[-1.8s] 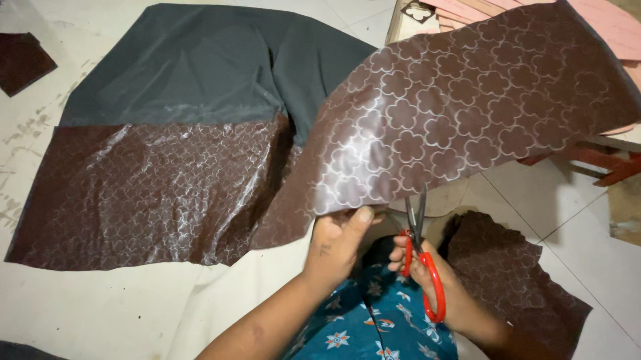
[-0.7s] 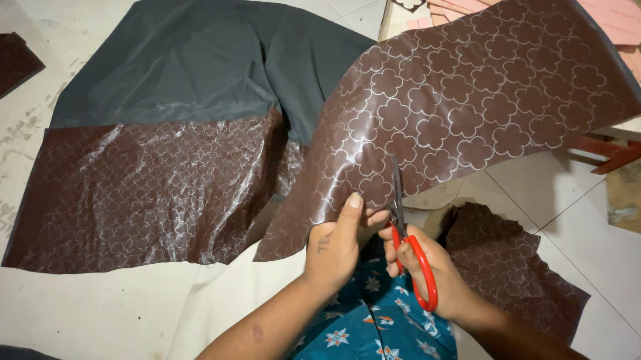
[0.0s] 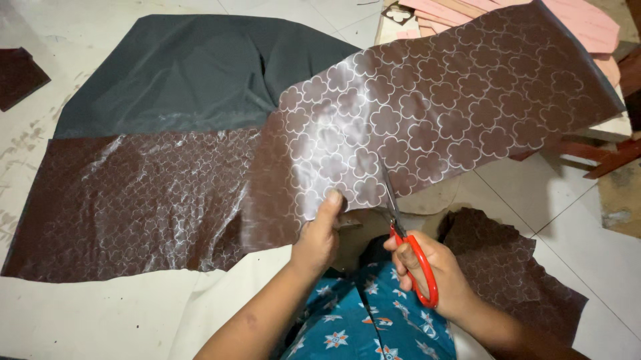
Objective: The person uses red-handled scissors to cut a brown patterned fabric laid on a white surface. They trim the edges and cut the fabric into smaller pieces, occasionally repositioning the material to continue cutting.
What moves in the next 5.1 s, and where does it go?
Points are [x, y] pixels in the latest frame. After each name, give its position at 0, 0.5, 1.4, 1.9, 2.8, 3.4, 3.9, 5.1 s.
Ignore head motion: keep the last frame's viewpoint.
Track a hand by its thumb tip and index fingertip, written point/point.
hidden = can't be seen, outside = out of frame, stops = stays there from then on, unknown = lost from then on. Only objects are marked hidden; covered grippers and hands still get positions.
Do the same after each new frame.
red-handled scissors: [401, 232] [398, 211] [397, 212] [399, 203] [407, 198] [398, 178] [399, 158] [397, 133]
brown floral fabric strip with grey edge: [441, 115] [435, 119] [434, 120] [431, 121] [432, 118] [436, 118] [443, 111] [458, 94]
left hand: [335, 196]/[358, 198] [343, 195]/[367, 189] [344, 201]/[383, 211] [350, 205]/[388, 211] [344, 203]/[370, 197] [353, 209]/[390, 208] [354, 210]/[384, 201] [346, 203]/[372, 193]
right hand: [405, 247]/[388, 249] [401, 219]/[380, 225] [400, 219]/[388, 233] [399, 210]/[388, 226] [416, 209]/[400, 219] [403, 186]/[385, 202] [400, 164]/[383, 179] [411, 132]/[400, 163]

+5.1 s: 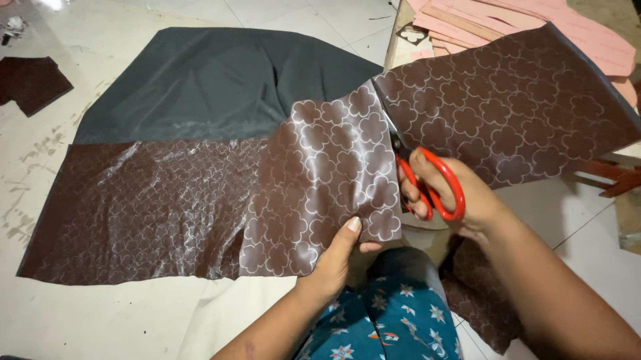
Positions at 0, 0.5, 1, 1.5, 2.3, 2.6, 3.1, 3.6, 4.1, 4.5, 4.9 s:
red-handled scissors: [405, 153] [404, 135] [404, 132] [409, 121] outside outside [632, 228] outside [605, 185] [469, 289] [454, 261]
brown floral fabric strip with grey edge: [466, 118] [472, 109] [479, 109] [492, 108] [464, 134] [484, 125] [474, 146] [458, 148] [426, 128] [396, 135] [404, 142]
square brown floral fabric piece: hidden hidden hidden [327, 179] [636, 295] [574, 278] stops
left hand: [354, 220]/[380, 210] [352, 214]/[379, 207] [354, 214]/[381, 204] [364, 214]/[387, 198] [390, 234]/[371, 192] [387, 189]/[415, 174] [379, 200]/[389, 169] [364, 197]/[370, 177] [348, 178]/[354, 157] [330, 181]/[335, 158] [331, 198]/[337, 180]
right hand: [418, 153]/[407, 183] [415, 132]/[411, 165] [412, 133]/[404, 166] [398, 136]/[395, 147] [640, 342]/outside outside [605, 241]/[592, 224] [576, 210]/[603, 194] [553, 198]/[597, 177] [464, 311]/[451, 292] [450, 275]/[435, 259]

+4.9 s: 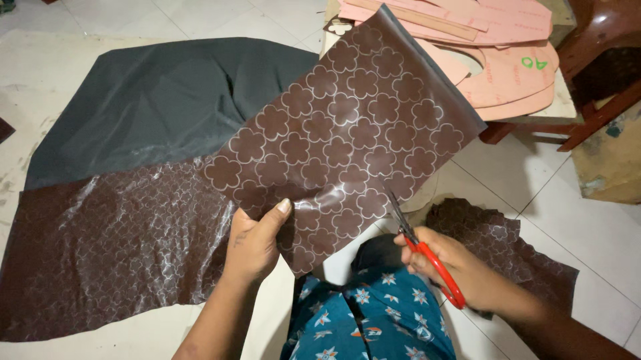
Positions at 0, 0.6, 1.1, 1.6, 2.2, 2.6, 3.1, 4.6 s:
red-handled scissors: [416, 243] [411, 235] [418, 237] [418, 241] [413, 230] [415, 234] stops
brown floral fabric strip with grey edge: [346, 140] [342, 142] [345, 147] [349, 148] [362, 162] [365, 163] [366, 161] [364, 179]
left hand: [285, 206]/[290, 187] [285, 206]/[289, 187] [283, 208]/[285, 182] [286, 210]/[287, 187] [297, 222]/[303, 199] [302, 224]/[305, 197] [302, 222]/[304, 195] [312, 199]/[299, 126]
right hand: [413, 257]/[399, 244] [415, 248]/[399, 249] [422, 251]/[412, 258] [417, 255]/[415, 261] [409, 240]/[412, 253] [409, 241]/[410, 258] [409, 241]/[415, 258] [419, 255]/[421, 253]

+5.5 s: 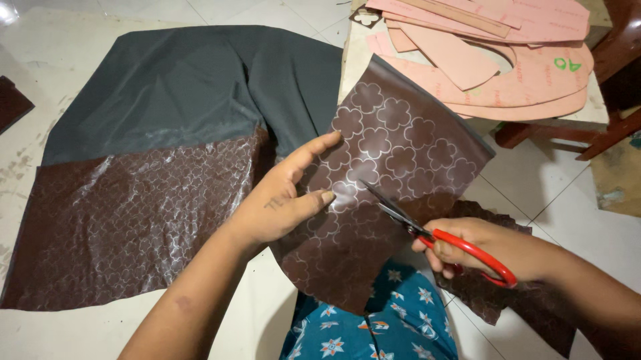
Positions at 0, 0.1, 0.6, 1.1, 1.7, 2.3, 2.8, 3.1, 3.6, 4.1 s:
red-handled scissors: [426, 234] [423, 234] [426, 230] [420, 235] [417, 234] [419, 234] [424, 234] [420, 240] [414, 238] [410, 237]
left hand: [329, 199]/[341, 137] [332, 203]/[343, 140] [329, 198]/[341, 134] [331, 198]/[341, 137] [342, 203]/[353, 140] [340, 203]/[353, 140] [339, 206]/[357, 143] [339, 200]/[362, 148] [353, 208]/[372, 150] [353, 209]/[369, 150]
right hand: [435, 247]/[424, 252] [428, 251]/[419, 250] [430, 248]/[423, 244] [426, 256]/[421, 253] [424, 252]/[407, 251] [428, 247]/[412, 251] [429, 251]/[422, 249] [420, 258]/[415, 252] [426, 249]/[406, 257] [416, 251]/[405, 256]

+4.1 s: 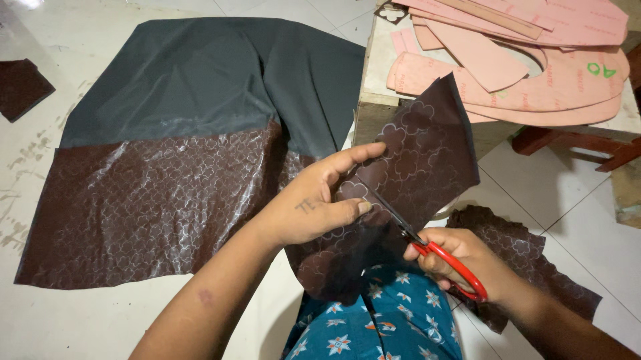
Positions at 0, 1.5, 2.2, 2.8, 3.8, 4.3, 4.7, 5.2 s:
red-handled scissors: [418, 241] [419, 240] [411, 180] [371, 178] [342, 248] [533, 265] [564, 267] [372, 230]
brown floral fabric strip with grey edge: [393, 192] [358, 215] [325, 280] [307, 269] [319, 281] [483, 240] stops
left hand: [361, 209]/[381, 149] [355, 217]/[380, 158] [326, 243]/[328, 169] [281, 229]/[270, 205] [307, 264]/[317, 251] [439, 283]/[456, 257] unknown
right hand: [424, 256]/[411, 260] [433, 256]/[418, 268] [383, 223]/[386, 183] [365, 191]/[369, 167] [353, 261]/[342, 230] [500, 255]/[518, 248] [546, 268]/[562, 259] [361, 244]/[364, 230]

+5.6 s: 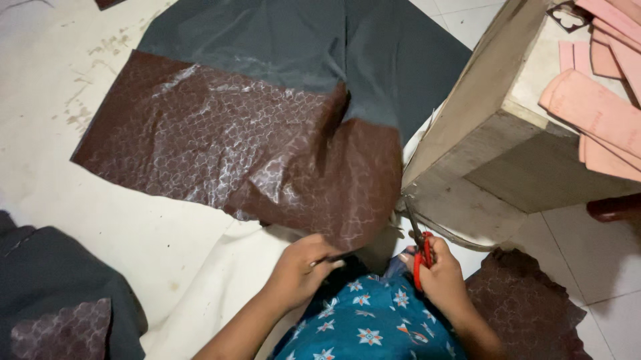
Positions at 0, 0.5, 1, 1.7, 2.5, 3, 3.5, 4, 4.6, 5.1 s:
red-handled scissors: [421, 245] [438, 230] [422, 194] [404, 183] [361, 71] [337, 9] [223, 17] [241, 118] [256, 142] [274, 145]
large brown floral and grey fabric sheet: [245, 118] [260, 134] [257, 129] [259, 124] [286, 129] [274, 111] [221, 40] [254, 90] [263, 127] [265, 128]
left hand: [336, 263]/[334, 257] [386, 301]/[399, 283] [295, 245]/[316, 256] [283, 241]/[294, 226] [200, 171]/[192, 208] [162, 78]/[157, 87] outside [191, 135]/[191, 141] [200, 185]/[203, 192] [194, 196]/[206, 204]
right hand: [405, 257]/[417, 242] [423, 239]/[421, 249] [383, 212]/[403, 227] [377, 207]/[386, 203] unknown

